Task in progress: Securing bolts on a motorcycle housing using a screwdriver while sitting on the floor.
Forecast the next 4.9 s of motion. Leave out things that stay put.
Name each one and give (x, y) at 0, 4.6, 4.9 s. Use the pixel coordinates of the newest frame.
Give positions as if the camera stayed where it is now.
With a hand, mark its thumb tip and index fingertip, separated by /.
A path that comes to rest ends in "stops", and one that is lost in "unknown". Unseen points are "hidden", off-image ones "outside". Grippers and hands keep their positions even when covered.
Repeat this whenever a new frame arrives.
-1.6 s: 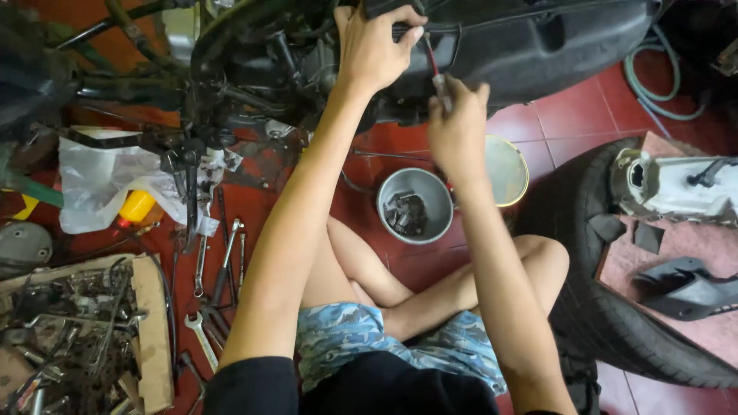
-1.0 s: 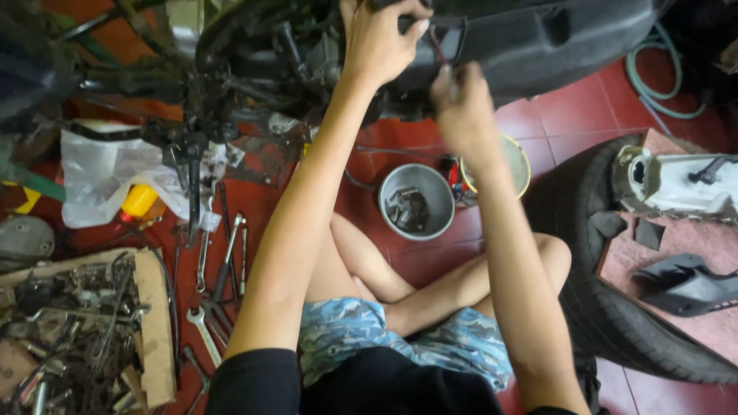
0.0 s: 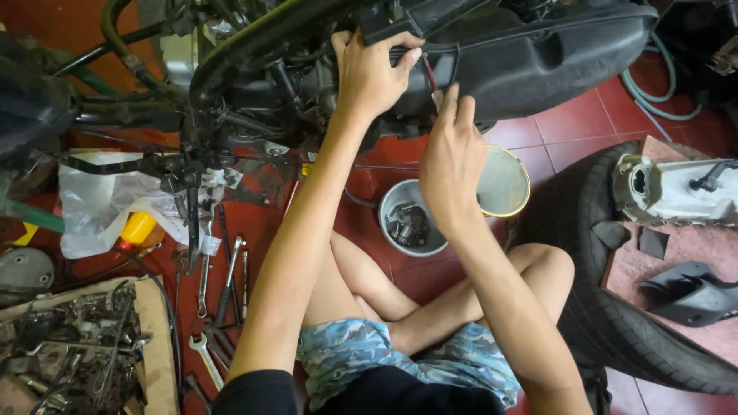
red-shafted screwdriver: (437, 95) (419, 89) (419, 145)
right hand: (442, 123)/(460, 86) (419, 96)/(427, 95) (421, 152)/(414, 155)

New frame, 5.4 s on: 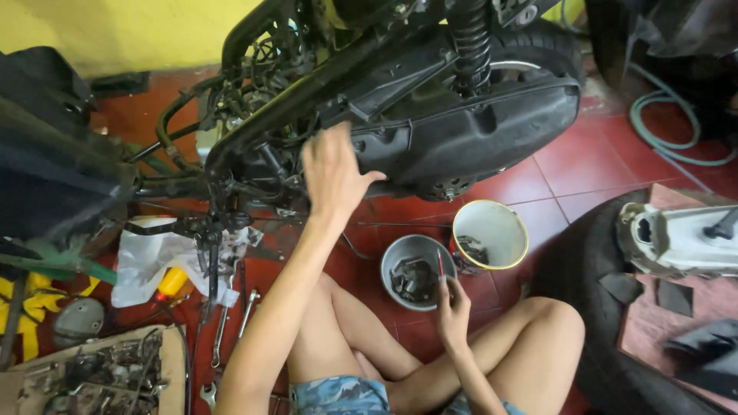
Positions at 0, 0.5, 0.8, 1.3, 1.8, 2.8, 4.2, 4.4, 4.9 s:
red-shafted screwdriver: (442, 279) (432, 299) (429, 300) (434, 302) (435, 300) (428, 299) (416, 301) (415, 304) (411, 300)
left hand: (382, 176)/(347, 125) (386, 179)/(338, 136) (375, 172)/(340, 139) (329, 154)/(342, 133) (384, 184)/(377, 167) (375, 172)/(377, 161) (383, 172)/(383, 168) stops
right hand: (442, 287)/(439, 279) (432, 305)/(429, 299) (430, 306)/(427, 301) (434, 308)/(429, 303) (435, 305)/(430, 302) (428, 303)/(422, 304) (417, 304)/(411, 303) stops

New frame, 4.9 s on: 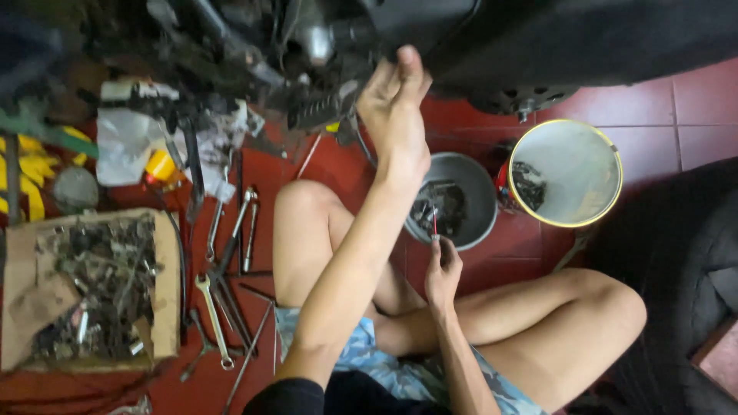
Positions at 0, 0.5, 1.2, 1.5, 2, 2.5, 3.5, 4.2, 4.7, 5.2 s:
red-shafted screwdriver: (435, 239) (435, 238) (435, 239) (431, 239) (431, 240) (432, 239) (438, 244) (503, 249) (508, 221) (514, 216)
left hand: (408, 60)/(421, 65) (384, 71)/(375, 46) (382, 58)/(361, 38) (390, 56)/(371, 35) (460, 71)/(444, 66) (444, 85)/(439, 63) (446, 84)/(437, 81) (446, 176)/(444, 166) (429, 214)/(445, 206) (435, 201)/(446, 192)
right hand: (435, 248)/(432, 242) (435, 247)/(430, 240) (433, 247)/(429, 240) (428, 246)/(426, 238) (429, 245)/(424, 238) (432, 246)/(426, 240) (437, 250)/(433, 246) (503, 257)/(502, 257) (510, 226)/(499, 230) (514, 222)/(504, 225)

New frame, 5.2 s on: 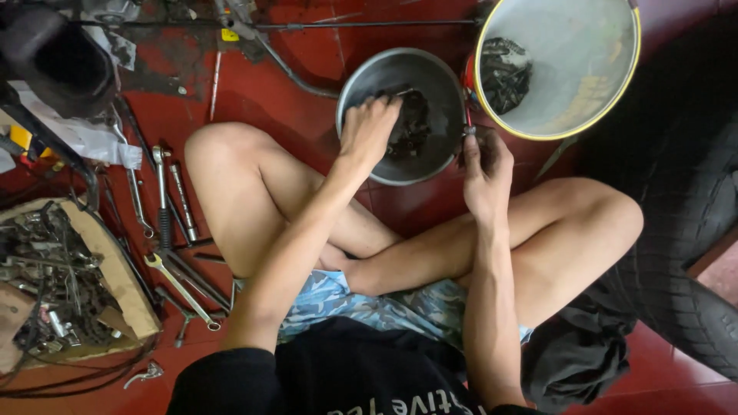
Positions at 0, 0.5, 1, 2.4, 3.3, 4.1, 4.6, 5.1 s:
red-shafted screwdriver: (469, 130) (464, 127) (457, 120) (456, 113) (462, 121) (455, 121) (454, 111) (457, 124)
left hand: (383, 115)/(396, 101) (382, 125)/(394, 109) (390, 117)/(401, 110) (398, 128)/(405, 124) (400, 121)/(408, 115) outside outside outside
right hand: (469, 138)/(458, 142) (463, 134)/(455, 138) (457, 132)/(455, 125) (454, 118)/(452, 131) (460, 129)/(458, 125) (454, 128)/(452, 128) (453, 122)/(450, 125) (449, 130)/(444, 131)

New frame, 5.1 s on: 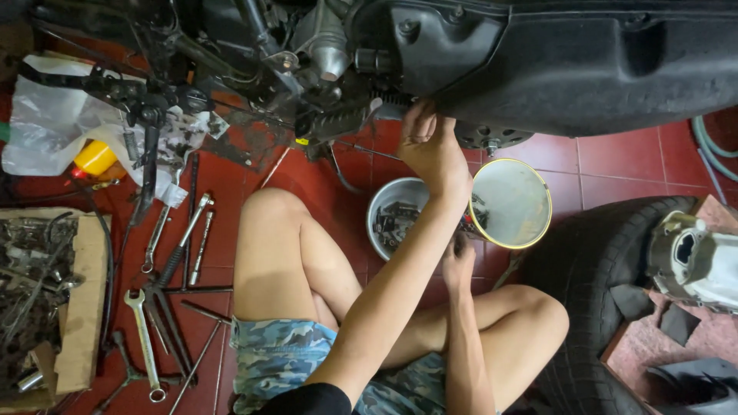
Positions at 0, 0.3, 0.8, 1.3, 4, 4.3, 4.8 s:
red-shafted screwdriver: (457, 234) (452, 231) (452, 229) (451, 231) (474, 157) (476, 149) (480, 148)
left hand: (454, 103)/(433, 97) (452, 108)/(432, 100) (443, 109)/(435, 101) (425, 106)/(434, 105) (456, 122)/(454, 119) (448, 121)/(444, 135) (441, 127)/(436, 139)
right hand: (452, 237)/(446, 238) (451, 235)/(446, 241) (452, 235)/(447, 239) (450, 235)/(447, 242) (468, 166)/(472, 145) (468, 154)/(471, 135) (473, 149)/(474, 134)

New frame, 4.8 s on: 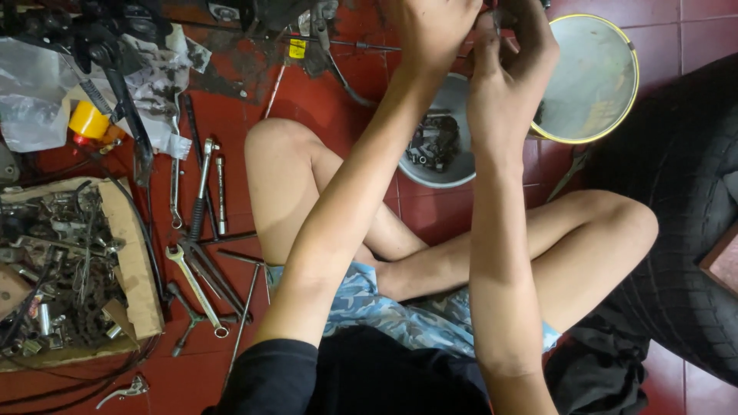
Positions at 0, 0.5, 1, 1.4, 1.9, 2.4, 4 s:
red-shafted screwdriver: (495, 18) (500, 17) (498, 15) (516, 8) (502, 11) outside outside
left hand: outside/(432, 15) outside/(445, 6) unknown
right hand: (484, 23)/outside (485, 20)/(486, 3) outside/(481, 2) outside outside outside outside

